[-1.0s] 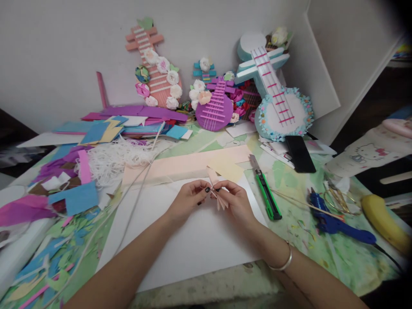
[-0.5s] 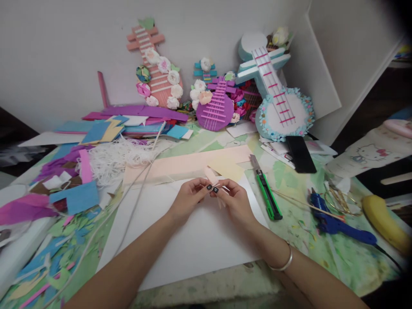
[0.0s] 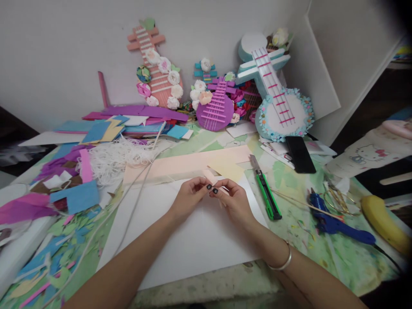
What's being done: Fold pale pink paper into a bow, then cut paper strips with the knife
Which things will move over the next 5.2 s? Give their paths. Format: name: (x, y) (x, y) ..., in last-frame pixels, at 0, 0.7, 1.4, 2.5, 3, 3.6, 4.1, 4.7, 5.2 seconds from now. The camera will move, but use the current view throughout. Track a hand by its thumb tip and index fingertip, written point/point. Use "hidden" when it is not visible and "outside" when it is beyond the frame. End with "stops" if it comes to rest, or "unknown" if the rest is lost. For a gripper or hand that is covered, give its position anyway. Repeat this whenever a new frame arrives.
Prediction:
pleated pale pink paper bow: (216, 188) (217, 187) (213, 190) (207, 188) (210, 191) (213, 192) (216, 192) (213, 194) (212, 195)
thin white string: (215, 187) (214, 184) (212, 187) (213, 183) (213, 188) (213, 188) (214, 189) (209, 188) (207, 191)
left hand: (215, 186)/(212, 190) (213, 187)/(210, 187) (208, 188)/(207, 191) (207, 185)/(205, 188) (212, 192)/(206, 195) (212, 194)/(209, 198) (215, 198)/(214, 194) (209, 185)/(208, 184) (208, 184)/(205, 184)
right hand: (213, 190)/(217, 189) (219, 184)/(223, 185) (220, 185)/(223, 186) (224, 180)/(230, 181) (220, 180)/(228, 182) (218, 188)/(222, 185) (214, 191)/(217, 190) (215, 198)/(215, 194) (209, 192)/(213, 197)

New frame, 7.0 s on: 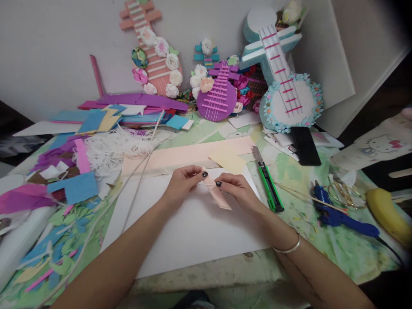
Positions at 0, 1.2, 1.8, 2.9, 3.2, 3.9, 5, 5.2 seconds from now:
pleated pale pink paper bow: (213, 187) (216, 182) (212, 182) (216, 188) (214, 194) (211, 197) (213, 194) (214, 194)
thin white string: (209, 179) (215, 180) (212, 180) (213, 182) (211, 183) (213, 189) (208, 185) (209, 185)
left hand: (208, 173)/(206, 175) (208, 183)/(200, 187) (205, 180)/(198, 183) (211, 181)/(204, 185) (211, 180)/(207, 185) (213, 186)/(207, 184) (211, 189)/(207, 185) (212, 190)/(208, 186)
right hand: (217, 185)/(215, 189) (219, 180)/(222, 188) (216, 179)/(217, 182) (217, 178)/(222, 182) (214, 185)/(215, 183) (218, 186)/(217, 185) stops

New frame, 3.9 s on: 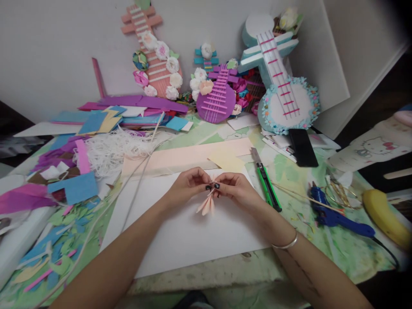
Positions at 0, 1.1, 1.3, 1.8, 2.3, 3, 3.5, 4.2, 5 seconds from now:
pleated pale pink paper bow: (210, 197) (211, 194) (213, 194) (214, 195) (216, 193) (212, 184) (211, 185) (213, 183) (218, 183)
thin white string: (212, 189) (207, 185) (208, 185) (211, 186) (212, 182) (208, 180) (203, 178) (205, 175) (221, 183)
left hand: (212, 186)/(206, 184) (210, 190)/(206, 185) (211, 190)/(207, 186) (211, 188)/(207, 182) (214, 182)/(216, 178) (202, 171)/(199, 175) (202, 172)/(197, 176) (205, 172)/(202, 176) (196, 169)/(194, 174)
right hand: (216, 186)/(215, 186) (213, 187)/(215, 188) (212, 187)/(215, 188) (215, 186)/(214, 186) (221, 184)/(217, 191) (226, 183)/(222, 187) (224, 188)/(219, 191) (208, 188)/(212, 177) (217, 189)/(215, 179)

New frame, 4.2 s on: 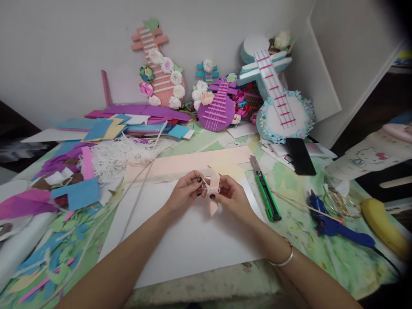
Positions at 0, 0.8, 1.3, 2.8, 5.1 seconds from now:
pleated pale pink paper bow: (213, 190) (218, 191) (217, 189) (211, 197) (203, 195)
gold-handled scissors: (338, 202) (338, 202) (338, 202) (338, 202) (346, 174)
thin white string: (206, 182) (221, 191) (225, 193) hidden hidden
left hand: (206, 180)/(202, 183) (197, 176)/(195, 181) (219, 198)/(212, 190) (212, 196)/(211, 196) (203, 188)/(206, 187)
right hand: (209, 195)/(213, 184) (217, 196)/(216, 187) (219, 191)/(221, 185) (217, 193)/(212, 197) (340, 176)/(345, 175)

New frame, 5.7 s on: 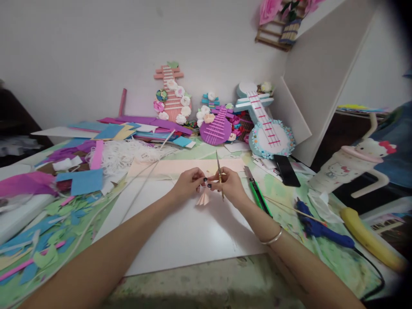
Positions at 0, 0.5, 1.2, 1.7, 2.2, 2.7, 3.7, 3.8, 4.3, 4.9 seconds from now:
pleated pale pink paper bow: (204, 192) (211, 190) (214, 196) (211, 188) (214, 184) (215, 184) (214, 202) (211, 200) (202, 188) (205, 190)
gold-handled scissors: (220, 175) (227, 174) (225, 176) (229, 174) (234, 175) (235, 171) (220, 177) (221, 177) (218, 188) (216, 189)
thin white string: (207, 184) (212, 183) (213, 188) (213, 183) (212, 180) (214, 180) (212, 184) (210, 184) (199, 175) (200, 176)
left hand: (206, 180)/(203, 181) (212, 185)/(208, 184) (210, 188)/(212, 187) (209, 185)/(207, 186) (207, 181)/(211, 185) (208, 183)/(210, 185) (212, 182)/(211, 184) (211, 179)/(209, 181) (203, 167)/(200, 170) (206, 169)/(203, 172)
right hand: (210, 184)/(216, 180) (217, 181)/(222, 175) (211, 186)/(220, 178) (215, 182)/(222, 175) (220, 179)/(227, 173) (218, 176)/(229, 171) (210, 185)/(212, 178) (212, 183)/(214, 175) (212, 197)/(215, 190) (211, 196)/(216, 197)

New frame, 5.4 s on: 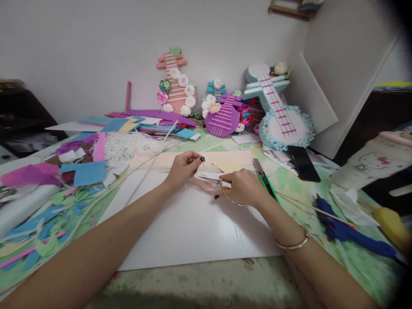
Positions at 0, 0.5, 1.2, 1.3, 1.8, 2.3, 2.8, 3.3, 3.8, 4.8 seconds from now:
pleated pale pink paper bow: (201, 183) (200, 184) (192, 181) (192, 181) (192, 181) (192, 181) (196, 182) (210, 189) (212, 184) (208, 191)
gold-handled scissors: (220, 183) (217, 185) (238, 168) (241, 168) (251, 167) (257, 168) (273, 167) (283, 179) stops
thin white string: (199, 169) (200, 170) (169, 171) (161, 162) hidden hidden hidden hidden hidden hidden
green and black utility knife: (267, 184) (267, 184) hidden hidden hidden (265, 195) (269, 189) stops
left hand: (208, 158)/(203, 162) (209, 159)/(204, 163) (170, 147)/(168, 147) (159, 144)/(159, 144) (137, 133)/(134, 125) (186, 171)/(194, 173) (191, 177)/(196, 180) (208, 182)/(208, 186) (209, 182)/(211, 184) (207, 195)/(210, 184)
right hand: (216, 194)/(221, 184) (215, 195)/(223, 190) (238, 176)/(243, 168) (246, 174)/(248, 166) (257, 172)/(256, 170) (266, 171)/(263, 172) (275, 168)/(277, 168) (217, 182)/(216, 184) (224, 185)/(219, 184) (206, 194)/(212, 191)

